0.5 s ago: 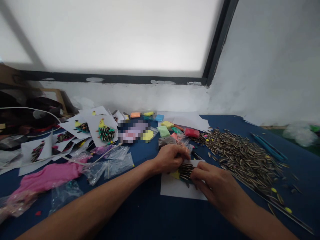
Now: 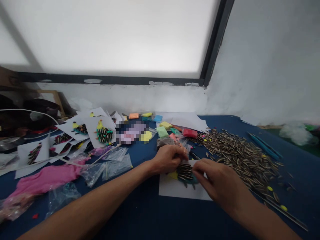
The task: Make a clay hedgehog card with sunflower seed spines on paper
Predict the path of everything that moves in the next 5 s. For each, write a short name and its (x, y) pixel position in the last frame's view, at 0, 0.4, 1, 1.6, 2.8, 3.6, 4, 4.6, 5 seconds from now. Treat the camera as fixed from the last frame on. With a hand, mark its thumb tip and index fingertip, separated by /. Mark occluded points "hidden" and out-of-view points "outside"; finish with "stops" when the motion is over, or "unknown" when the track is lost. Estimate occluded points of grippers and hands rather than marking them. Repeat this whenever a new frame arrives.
striped sunflower seed: hidden hidden hidden (207, 153) (197, 170) (194, 172) (193, 172) hidden hidden
right hand: (195, 170)/(195, 177) (212, 159)/(207, 159) (214, 158)/(210, 156) (212, 155)/(207, 154) (201, 167)/(199, 173) (198, 172)/(198, 178) (198, 171)/(199, 180) (215, 155)/(209, 157) (206, 158)/(201, 154)

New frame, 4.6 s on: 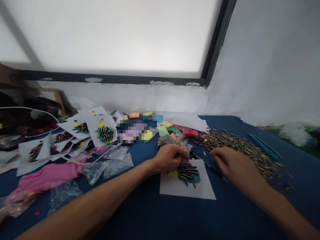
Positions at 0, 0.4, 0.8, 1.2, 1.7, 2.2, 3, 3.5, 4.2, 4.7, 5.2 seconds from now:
striped sunflower seed: hidden hidden (208, 157) (205, 160) (198, 172) (196, 174) (196, 175) (195, 174) hidden hidden hidden
right hand: (215, 155)/(209, 156) (207, 157)/(201, 154) (212, 157)/(207, 159) (205, 159)/(206, 164) (204, 171)/(201, 176) (201, 173)/(199, 179) (202, 175)/(202, 181) (200, 174)/(200, 181) (210, 159)/(211, 165) (216, 162)/(214, 166) (214, 156)/(211, 155)

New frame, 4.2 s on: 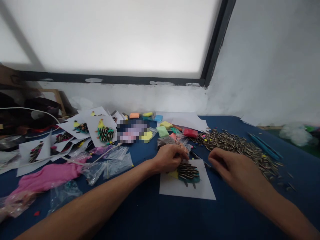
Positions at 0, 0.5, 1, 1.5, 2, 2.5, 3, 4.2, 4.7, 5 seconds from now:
striped sunflower seed: hidden hidden (211, 152) (200, 167) (200, 177) (198, 177) (196, 175) (195, 176) hidden hidden
right hand: (209, 159)/(211, 165) (216, 162)/(214, 166) (214, 156)/(211, 155) (203, 167)/(201, 172) (204, 178)/(206, 184) (204, 176)/(202, 181) (203, 176)/(201, 180) (201, 177)/(200, 185) (202, 169)/(205, 175) (219, 160)/(215, 162)

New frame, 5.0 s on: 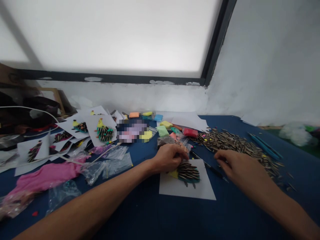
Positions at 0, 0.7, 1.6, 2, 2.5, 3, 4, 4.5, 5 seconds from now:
striped sunflower seed: hidden hidden (203, 168) (200, 177) (200, 177) (198, 181) (195, 180) stops
right hand: (219, 160)/(215, 162) (223, 166)/(221, 171) (205, 167)/(205, 173) (203, 177)/(205, 183) (203, 174)/(205, 181) (204, 179)/(202, 186) (200, 179)/(197, 184) (200, 177)/(196, 182) (201, 177)/(199, 183)

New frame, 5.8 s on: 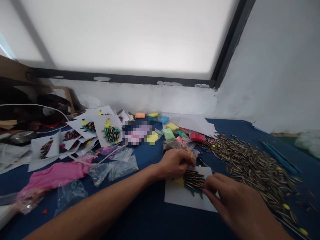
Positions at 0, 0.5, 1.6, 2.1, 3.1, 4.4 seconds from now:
paper card with clay hedgehog: (193, 188) (193, 188) (192, 195) (190, 197) (191, 194) (192, 191)
left hand: (182, 164)/(196, 167) (183, 164)/(196, 168) (184, 166)/(194, 173) (187, 171)/(193, 174) (188, 169)/(188, 171) (190, 166)/(197, 173)
right hand: (206, 186)/(208, 194) (201, 187)/(197, 193) (221, 177)/(217, 181) (213, 183)/(214, 191) (230, 168)/(226, 171) (212, 183)/(211, 190)

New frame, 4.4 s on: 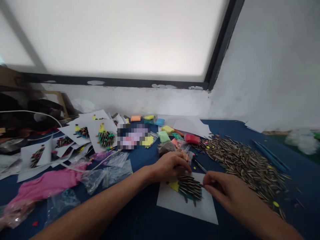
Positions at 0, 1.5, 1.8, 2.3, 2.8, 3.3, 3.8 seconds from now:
right hand: (206, 184)/(205, 192) (230, 175)/(224, 177) (227, 173)/(219, 168) (225, 169)/(225, 174) (225, 168)/(220, 168) (226, 169)/(224, 172) (224, 166)/(220, 166)

